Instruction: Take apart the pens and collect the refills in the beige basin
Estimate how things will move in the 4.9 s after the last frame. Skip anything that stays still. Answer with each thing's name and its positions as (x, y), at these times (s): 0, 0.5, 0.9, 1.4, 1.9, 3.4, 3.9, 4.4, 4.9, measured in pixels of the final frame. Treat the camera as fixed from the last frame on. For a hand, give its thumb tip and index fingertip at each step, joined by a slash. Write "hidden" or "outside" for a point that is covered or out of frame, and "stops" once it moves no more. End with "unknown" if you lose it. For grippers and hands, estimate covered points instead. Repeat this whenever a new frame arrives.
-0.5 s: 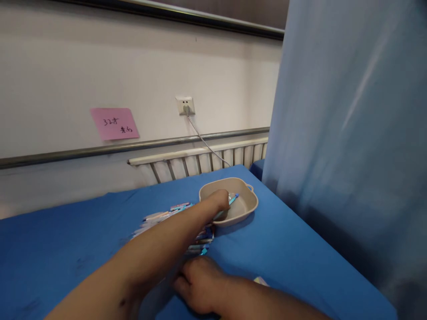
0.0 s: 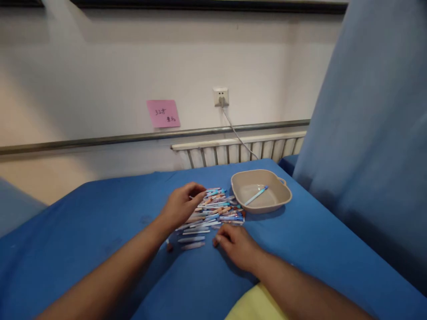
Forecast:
pale pink pen barrel: (193, 245) (193, 245) (193, 245) (193, 245) (197, 254) (177, 230) (181, 233) (183, 234) (184, 235)
white pen refill: hidden hidden hidden hidden hidden (205, 233) (207, 222) stops
left hand: (208, 194)/(208, 194) (166, 243)/(172, 245) (186, 250)/(190, 252) (193, 256)/(196, 254) (193, 254)/(196, 255) (177, 232)/(179, 231) (179, 237)/(186, 230) (182, 239)/(188, 232) (183, 240)/(190, 233)
right hand: (218, 237)/(217, 243) (224, 234)/(227, 241) (224, 232)/(229, 239) (224, 229)/(230, 236) (220, 241)/(222, 248) (215, 228)/(214, 231) (221, 214)/(222, 220) stops

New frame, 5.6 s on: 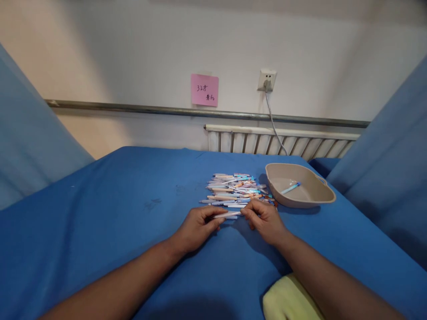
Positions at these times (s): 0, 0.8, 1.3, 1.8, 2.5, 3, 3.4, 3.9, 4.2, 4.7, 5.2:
pale pink pen barrel: (220, 216) (220, 216) (222, 216) (222, 218) (219, 225) (219, 227) (219, 227) (219, 226) (219, 226) stops
white pen refill: (233, 213) (225, 206) (227, 207) (232, 211) (233, 218) (233, 219) (234, 219) (234, 218) (234, 219) (234, 220) (233, 224)
translucent pen top section: hidden hidden (253, 213) (249, 207) (249, 210) (249, 211) (249, 212) (252, 206) (249, 211) (250, 213) (243, 219)
left hand: (226, 220)/(231, 215) (228, 215)/(228, 216) (228, 215)/(228, 216) (228, 220)/(231, 219) (228, 225)/(237, 222) (229, 227)/(238, 225) (229, 227)/(237, 227) (229, 225)/(236, 227) (230, 226)/(237, 226) (230, 226)/(237, 227) (231, 231)/(237, 224)
right hand: (242, 210)/(247, 220) (263, 191)/(262, 200) (260, 215)/(258, 216) (255, 202)/(250, 207) (254, 205)/(251, 212) (254, 206)/(252, 212) (254, 206)/(252, 212) (257, 201)/(254, 207) (254, 205)/(252, 212) (255, 207)/(254, 213) (246, 218)/(244, 221)

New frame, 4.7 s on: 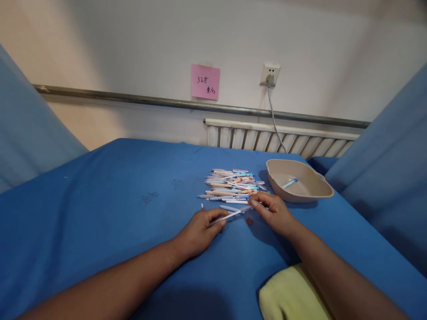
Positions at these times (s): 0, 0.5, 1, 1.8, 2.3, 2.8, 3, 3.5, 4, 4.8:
pale pink pen barrel: (217, 221) (218, 224) (217, 223) (223, 225) (228, 221) (219, 213) (223, 216) (225, 215) (226, 214) (229, 219)
translucent pen top section: (248, 209) (241, 215) (236, 218) (242, 222) (241, 219) (238, 214) (241, 215) (242, 214) (248, 207) (247, 211)
left hand: (227, 222)/(234, 222) (229, 227)/(235, 220) (228, 225)/(227, 222) (229, 230)/(234, 227) (229, 221)/(231, 217) (229, 217)/(221, 212) (225, 207)/(222, 219) (227, 218)/(220, 216) (224, 209)/(218, 221) (228, 216)/(224, 227)
right hand: (253, 203)/(252, 209) (244, 213)/(242, 217) (240, 218)/(240, 220) (238, 224)/(237, 226) (240, 224)/(235, 224) (242, 216)/(239, 218) (241, 217)/(239, 219) (241, 218)/(239, 219) (238, 214)/(239, 209) (235, 219)/(236, 221)

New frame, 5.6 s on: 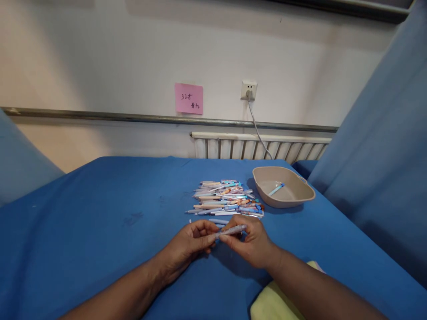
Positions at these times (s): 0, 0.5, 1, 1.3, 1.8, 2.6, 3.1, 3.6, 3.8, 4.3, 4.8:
pale pink pen barrel: (222, 234) (224, 237) (220, 227) (219, 226) (220, 228) (217, 231) (216, 230) (213, 228) (215, 226) stops
translucent pen top section: (237, 229) (236, 229) (232, 216) (232, 216) (233, 216) (233, 217) (232, 217) (233, 214) (236, 212) stops
left hand: (218, 237)/(217, 234) (219, 242)/(218, 247) (217, 233)/(213, 237) (216, 231)/(212, 237) (216, 231)/(212, 238) (216, 230)/(212, 241) (215, 230)/(211, 241) (209, 221)/(213, 232) (209, 222)/(214, 231) (213, 231)/(219, 230) (213, 230)/(218, 230)
right hand: (223, 238)/(225, 240) (221, 241)/(226, 246) (234, 218)/(233, 217) (239, 211)/(239, 216) (241, 209)/(242, 216) (241, 209)/(243, 216) (239, 211)/(240, 215) (242, 207)/(241, 210) (245, 203)/(242, 207) (241, 207)/(235, 202) (245, 204)/(238, 204)

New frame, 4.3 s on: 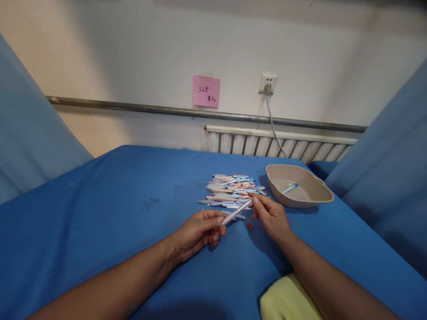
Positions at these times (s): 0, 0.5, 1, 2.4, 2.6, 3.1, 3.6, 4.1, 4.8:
pale pink pen barrel: (229, 219) (231, 217) (236, 221) (220, 219) (222, 226) (223, 229) (226, 216) (226, 209) (220, 208)
translucent pen top section: (246, 205) (249, 204) (256, 205) hidden hidden hidden (243, 212) (247, 203) (244, 202)
left hand: (226, 220)/(231, 220) (226, 219)/(230, 220) (232, 225)/(233, 226) (218, 226)/(218, 226) (220, 232)/(225, 229) (224, 234)/(221, 238) (222, 225)/(226, 220) (219, 218)/(224, 209) (213, 210)/(217, 203)
right hand: (254, 200)/(247, 195) (258, 197)/(250, 197) (246, 210)/(246, 213) (227, 220)/(224, 225) (223, 229)/(225, 240) (226, 234)/(225, 241) (235, 211)/(237, 213) (258, 192)/(254, 200) (254, 202)/(251, 195)

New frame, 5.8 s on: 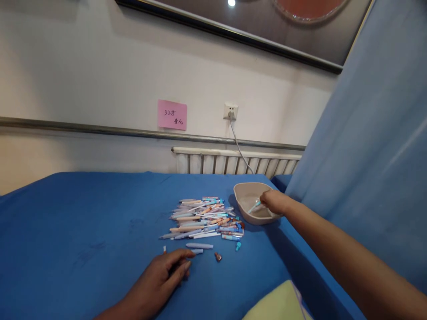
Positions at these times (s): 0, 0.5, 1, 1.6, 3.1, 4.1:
pale pink pen barrel: (233, 228) (255, 211) (262, 214) stops
left hand: (191, 264)/(197, 258) (181, 252)/(186, 249) (171, 244)/(176, 242) (159, 235)/(163, 232) (190, 260)/(194, 260) (188, 256)/(192, 254)

